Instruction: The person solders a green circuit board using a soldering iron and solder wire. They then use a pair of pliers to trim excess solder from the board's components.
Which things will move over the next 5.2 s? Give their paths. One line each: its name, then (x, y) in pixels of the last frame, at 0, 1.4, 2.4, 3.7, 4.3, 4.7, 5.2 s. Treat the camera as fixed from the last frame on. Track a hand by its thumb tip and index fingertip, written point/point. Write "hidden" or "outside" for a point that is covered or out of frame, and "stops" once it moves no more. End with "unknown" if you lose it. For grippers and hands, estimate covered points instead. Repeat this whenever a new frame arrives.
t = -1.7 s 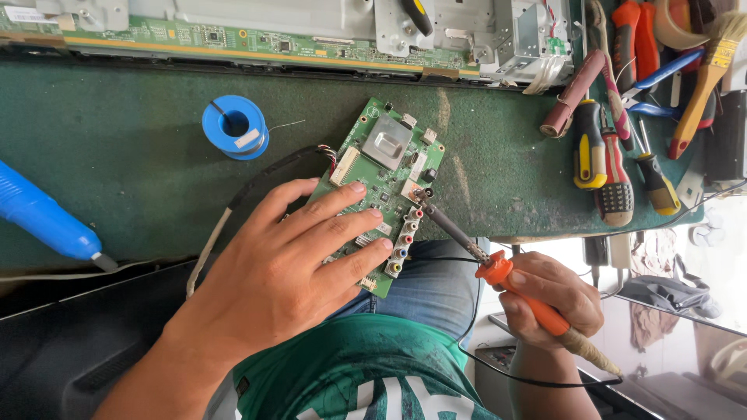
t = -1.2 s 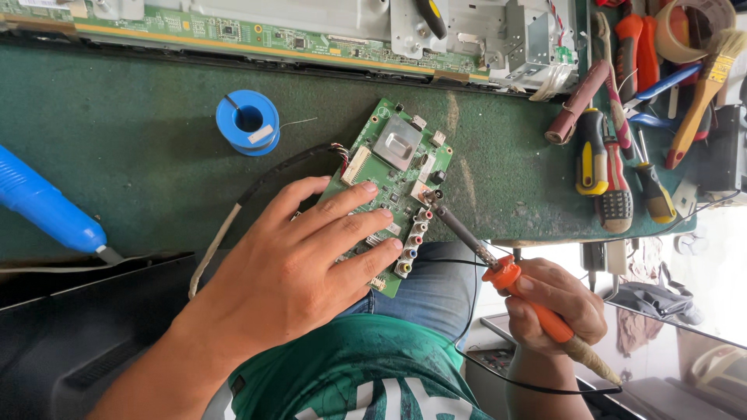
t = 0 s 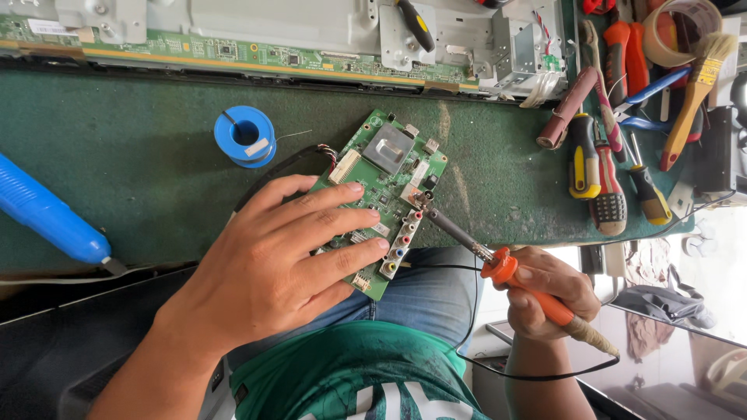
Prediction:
left hand: (359, 269)/(377, 248) (367, 248)/(389, 243) (375, 258)/(388, 250) (374, 256)/(387, 249) stops
right hand: (526, 291)/(523, 277) (522, 287)/(522, 275) (524, 299)/(526, 283) (517, 302)/(519, 285) stops

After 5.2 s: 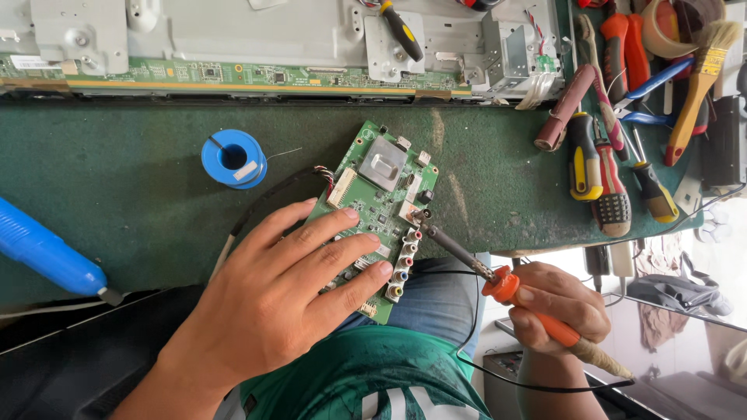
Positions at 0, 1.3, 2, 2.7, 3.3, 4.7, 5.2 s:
green circuit board with attached cable: (370, 220) (374, 248) (397, 259) (401, 264) (396, 258) (386, 250) (386, 251)
orange-handled soldering iron: (508, 289) (544, 304) (541, 315) (544, 331) (556, 311) (531, 297) (533, 297)
left hand: (366, 274)/(379, 269) (334, 289)/(369, 281) (363, 295)/(398, 293) (389, 310)/(409, 308) (352, 293)/(390, 292) (345, 284)/(380, 279) (345, 282)/(380, 281)
right hand: (523, 313)/(523, 295) (571, 330)/(566, 308) (564, 343)/(559, 322) (563, 361)/(560, 337) (582, 335)/(576, 314) (555, 319)/(551, 299) (558, 319)/(553, 299)

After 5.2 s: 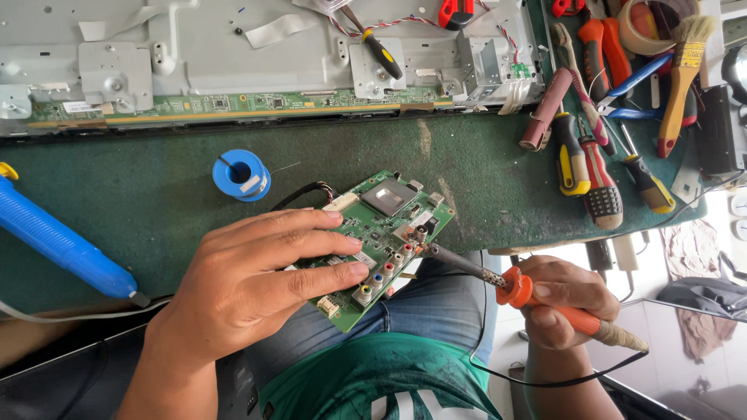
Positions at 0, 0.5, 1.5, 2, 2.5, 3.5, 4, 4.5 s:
left hand: (327, 274)/(358, 272) (330, 274)/(361, 272) (334, 279)/(365, 276) (339, 278)/(366, 279) stops

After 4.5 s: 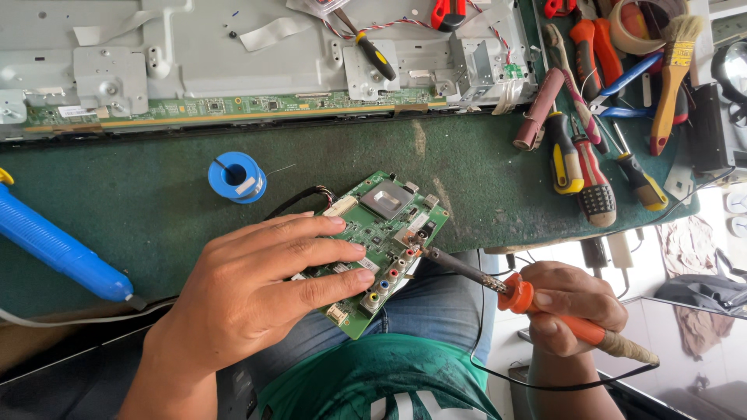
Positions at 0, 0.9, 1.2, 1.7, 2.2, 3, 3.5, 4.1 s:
green circuit board with attached cable: (366, 250) (367, 252) (381, 264) (391, 270) stops
orange-handled soldering iron: (522, 296) (541, 299) (544, 322) (533, 335) (532, 339) stops
left hand: (332, 279)/(366, 280) (338, 287)/(366, 284) (382, 338)/(395, 312) (418, 346)/(412, 328) (426, 348)/(419, 325) stops
right hand: (550, 317)/(539, 301) (570, 319)/(562, 302) (565, 338)/(565, 327) (555, 355)/(550, 341) (553, 358)/(554, 344) (554, 358)/(555, 349) (560, 364)/(561, 353) (553, 364)/(553, 354)

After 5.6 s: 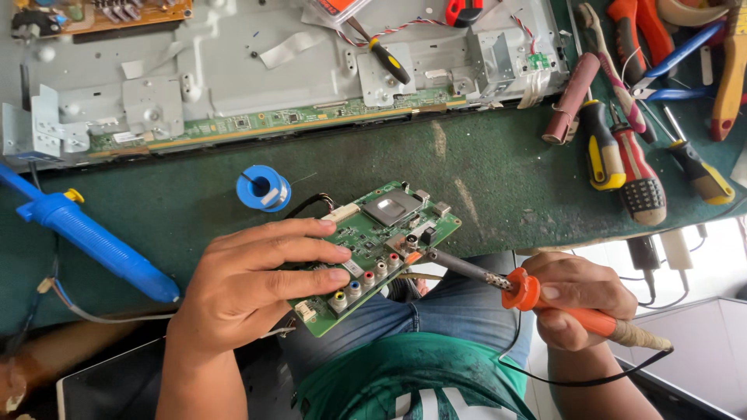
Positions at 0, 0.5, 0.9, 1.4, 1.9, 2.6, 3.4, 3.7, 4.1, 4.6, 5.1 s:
green circuit board with attached cable: (362, 251) (361, 253) (362, 253) (389, 266) (396, 268) stops
orange-handled soldering iron: (528, 292) (524, 295) (537, 303) (549, 336) (540, 336) (538, 337) (539, 341) (540, 342) (541, 342) stops
left hand: (302, 274)/(341, 282) (304, 277)/(343, 282) (322, 285)/(349, 285) (381, 331)/(395, 318) (389, 334)/(404, 321) stops
right hand: (554, 315)/(548, 291) (549, 315)/(542, 289) (568, 323)/(559, 307) (577, 358)/(572, 343) (568, 354)/(562, 340) (562, 357)/(556, 343) (563, 362)/(559, 351) (563, 364)/(558, 352) (563, 363)/(560, 353) (571, 361)/(567, 350) (572, 360)/(568, 349)

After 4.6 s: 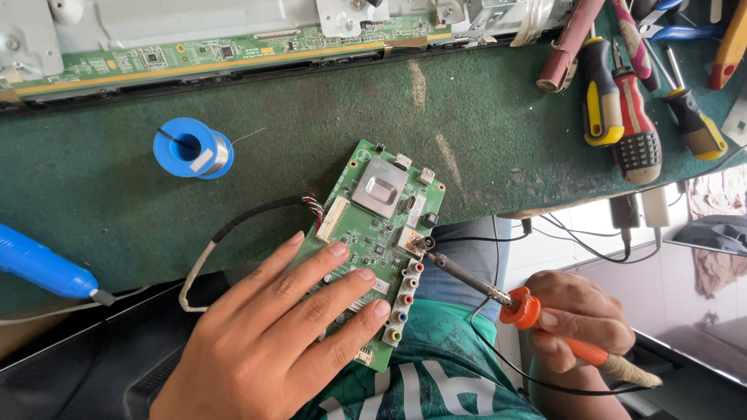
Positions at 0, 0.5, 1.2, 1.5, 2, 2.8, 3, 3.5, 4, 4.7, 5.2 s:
green circuit board with attached cable: (369, 247) (368, 247) (354, 250) (328, 249) (318, 249) (322, 251) (322, 252) (350, 253) (387, 263) (434, 262) (433, 252)
orange-handled soldering iron: (525, 310) (528, 309) (541, 308) (531, 299) (507, 286) (514, 288) (525, 287) (607, 315) (535, 322) (562, 305) (567, 285)
left hand: (364, 332)/(383, 311) (362, 331)/(382, 312) (329, 328)/(360, 311) (286, 308)/(319, 299) (272, 305)/(307, 294) (281, 309)/(316, 299) (280, 311)/(318, 302) (337, 328)/(361, 312) (374, 336)/(381, 328) (473, 391)/(488, 396) (467, 396)/(478, 381)
right hand: (554, 332)/(549, 320) (555, 330)/(551, 318) (570, 333)/(566, 314) (564, 329)/(560, 302) (533, 305)/(527, 290) (544, 310)/(535, 294) (553, 313)/(543, 292) (648, 337)/(638, 320) (464, 398)/(518, 371) (500, 341)/(550, 345) (506, 311)/(554, 318)

